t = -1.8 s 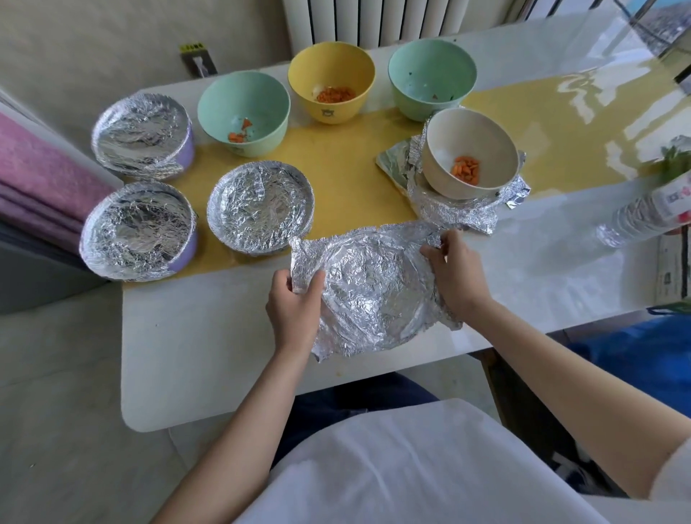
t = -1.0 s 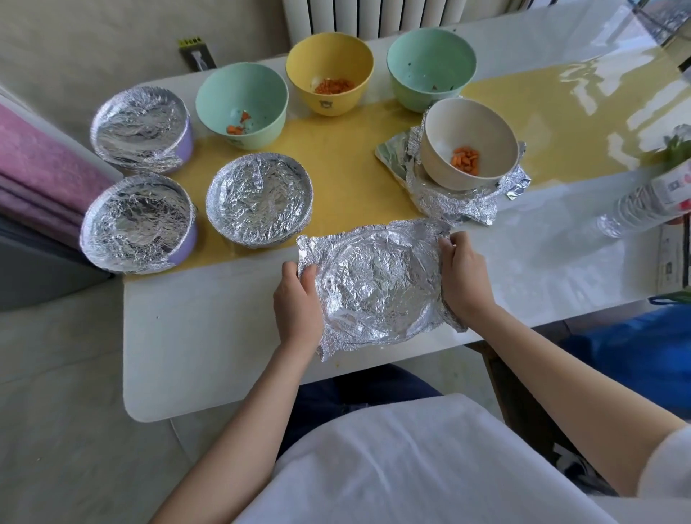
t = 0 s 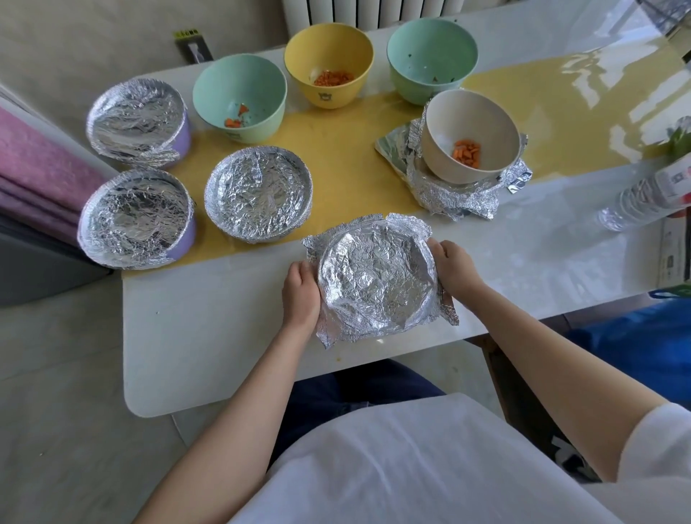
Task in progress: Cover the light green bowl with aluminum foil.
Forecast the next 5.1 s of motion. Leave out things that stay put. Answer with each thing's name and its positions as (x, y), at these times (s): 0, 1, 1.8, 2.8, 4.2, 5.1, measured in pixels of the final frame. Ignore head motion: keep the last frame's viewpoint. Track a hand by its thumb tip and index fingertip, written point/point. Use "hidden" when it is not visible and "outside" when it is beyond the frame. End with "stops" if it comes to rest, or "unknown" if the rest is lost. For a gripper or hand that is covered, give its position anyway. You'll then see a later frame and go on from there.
left hand: (303, 260)/(315, 272) (327, 245)/(334, 221) (334, 240)/(330, 216) (350, 224)/(355, 218) (335, 231)/(342, 215) (346, 223)/(354, 203)
right hand: (430, 238)/(441, 261) (411, 233)/(403, 220) (407, 228)/(401, 209) (380, 219)/(372, 219) (404, 235)/(406, 215) (396, 223)/(394, 205)

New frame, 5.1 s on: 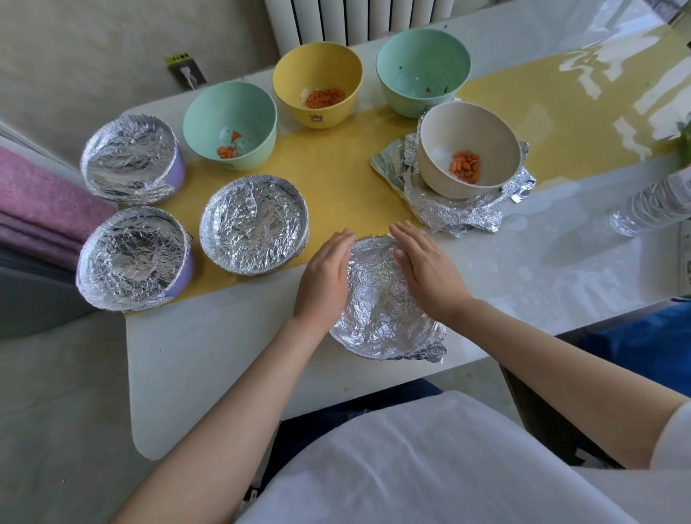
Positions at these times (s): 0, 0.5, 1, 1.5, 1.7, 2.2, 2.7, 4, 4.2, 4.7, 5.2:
aluminum foil sheet covering a bowl: (382, 301) (382, 304) (382, 303) (374, 290) (370, 297) (370, 301) (371, 301) (374, 307) (373, 309) (371, 313) (371, 315)
left hand: (344, 251)/(352, 229) (360, 241)/(365, 232) (357, 241)/(365, 237) (316, 270)/(330, 238) (310, 292)/(313, 291) (317, 268)/(326, 254) (314, 269)/(323, 259) (323, 262)/(324, 256) (321, 265)/(324, 264) (324, 269)/(323, 260) (318, 278)/(319, 278)
right hand: (395, 248)/(393, 228) (382, 239)/(375, 236) (381, 240)/(378, 242) (400, 239)/(394, 224) (408, 253)/(403, 233) (397, 249)/(390, 244) (396, 252)/(390, 250) (354, 245)/(341, 232) (350, 248)/(335, 243) (367, 247)/(350, 251) (335, 257)/(319, 262)

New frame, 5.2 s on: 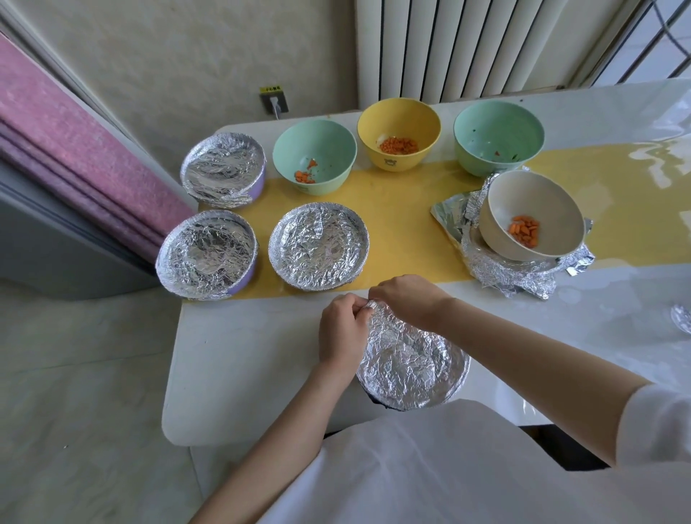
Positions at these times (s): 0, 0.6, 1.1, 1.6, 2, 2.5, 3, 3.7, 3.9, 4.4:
right hand: (386, 291)/(368, 292) (384, 300)/(368, 300) (404, 297)/(383, 299) (387, 298)/(375, 288) (410, 302)/(387, 301) (390, 303)/(372, 301) (414, 307)/(402, 314) (389, 306)/(380, 304) (396, 304)/(387, 306) (400, 309)/(376, 309)

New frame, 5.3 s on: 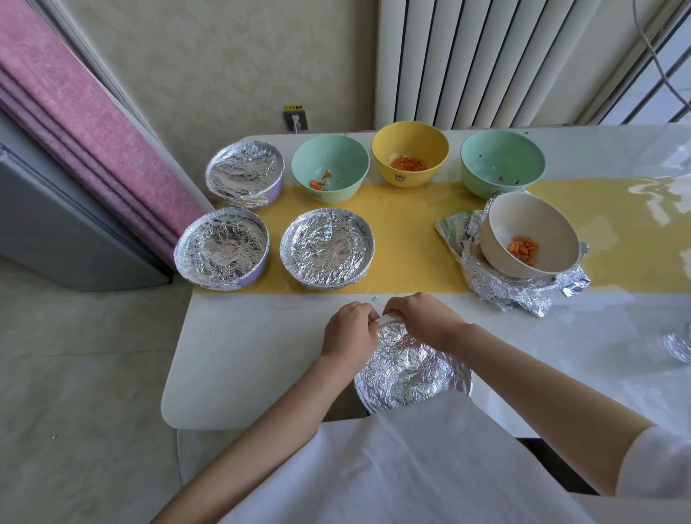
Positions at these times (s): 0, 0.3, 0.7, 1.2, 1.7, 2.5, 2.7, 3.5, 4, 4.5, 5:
left hand: (375, 316)/(374, 317) (373, 317)/(374, 317) (373, 319)/(375, 317) (370, 319)/(372, 318) (370, 320)/(371, 316) (367, 325)/(368, 317) (359, 328)/(359, 319) (375, 321)/(382, 316) (389, 319)/(385, 299) (385, 318)/(396, 312) (388, 319)/(383, 320)
right hand: (406, 315)/(388, 315) (399, 312)/(405, 328) (402, 312)/(398, 323) (395, 317)/(378, 316) (410, 312)/(389, 315) (398, 318)/(376, 319) (397, 312)/(391, 305) (413, 313)/(411, 324) (419, 322)/(400, 322) (418, 316)/(402, 315) (409, 314)/(395, 311)

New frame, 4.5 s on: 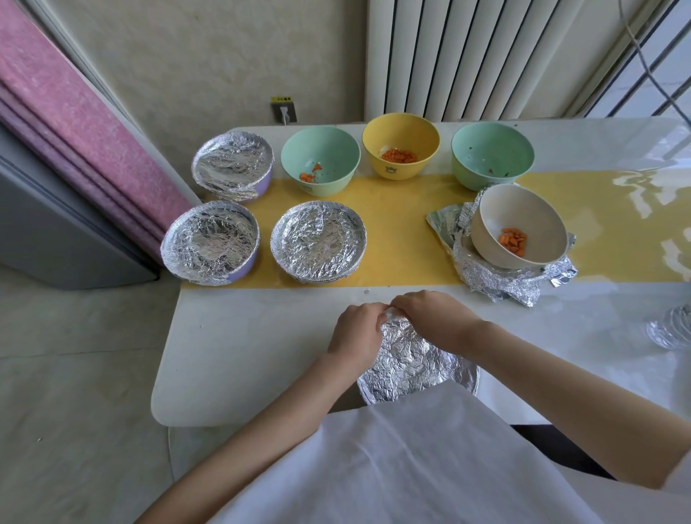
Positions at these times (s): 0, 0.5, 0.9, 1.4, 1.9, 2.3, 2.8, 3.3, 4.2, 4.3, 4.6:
aluminum foil sheet covering a bowl: (417, 362) (414, 362) (393, 357) (342, 370) (318, 380) (317, 382) (322, 382) (330, 386) (326, 392) (323, 384) (323, 383)
left hand: (378, 310)/(389, 304) (381, 312)/(376, 313) (345, 311)/(355, 295) (292, 325)/(298, 306) (274, 333)/(281, 322) (285, 327)/(291, 324) (279, 330)/(285, 332) (286, 334)/(291, 320) (286, 333)/(284, 312) (276, 335)/(271, 311) (273, 337)/(267, 316)
right hand: (411, 308)/(395, 307) (402, 306)/(388, 304) (393, 303)/(379, 300) (353, 317)/(339, 317) (321, 323)/(307, 314) (312, 325)/(296, 321) (319, 330)/(298, 322) (337, 326)/(321, 321) (319, 326)/(301, 319) (313, 320)/(305, 314) (318, 318)/(312, 317)

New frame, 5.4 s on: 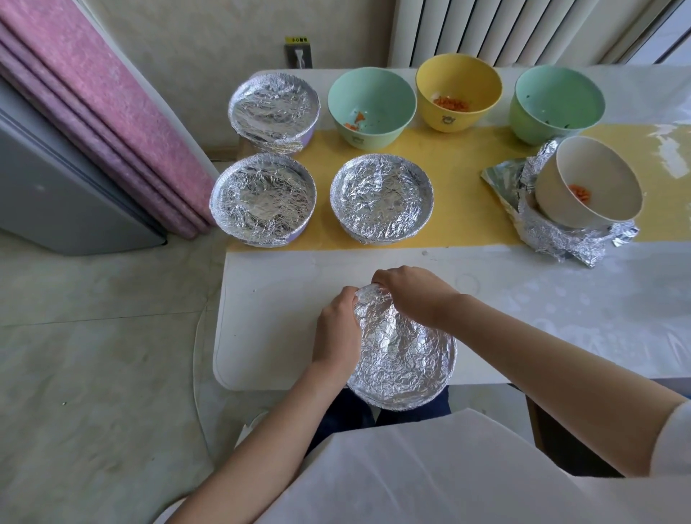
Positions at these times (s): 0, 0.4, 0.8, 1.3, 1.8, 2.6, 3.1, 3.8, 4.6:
left hand: (348, 298)/(356, 295) (343, 302)/(354, 289) (343, 306)/(355, 289) (354, 288)/(362, 275) (346, 300)/(363, 278) (354, 296)/(358, 294) (358, 295)/(362, 296) (356, 298)/(373, 282) (362, 295)/(367, 294)
right hand: (397, 283)/(372, 276) (380, 287)/(366, 276) (382, 285)/(369, 284) (405, 286)/(388, 280) (402, 279)/(391, 286) (388, 284)/(366, 285) (386, 289)/(373, 286) (406, 302)/(387, 285) (390, 284)/(384, 291)

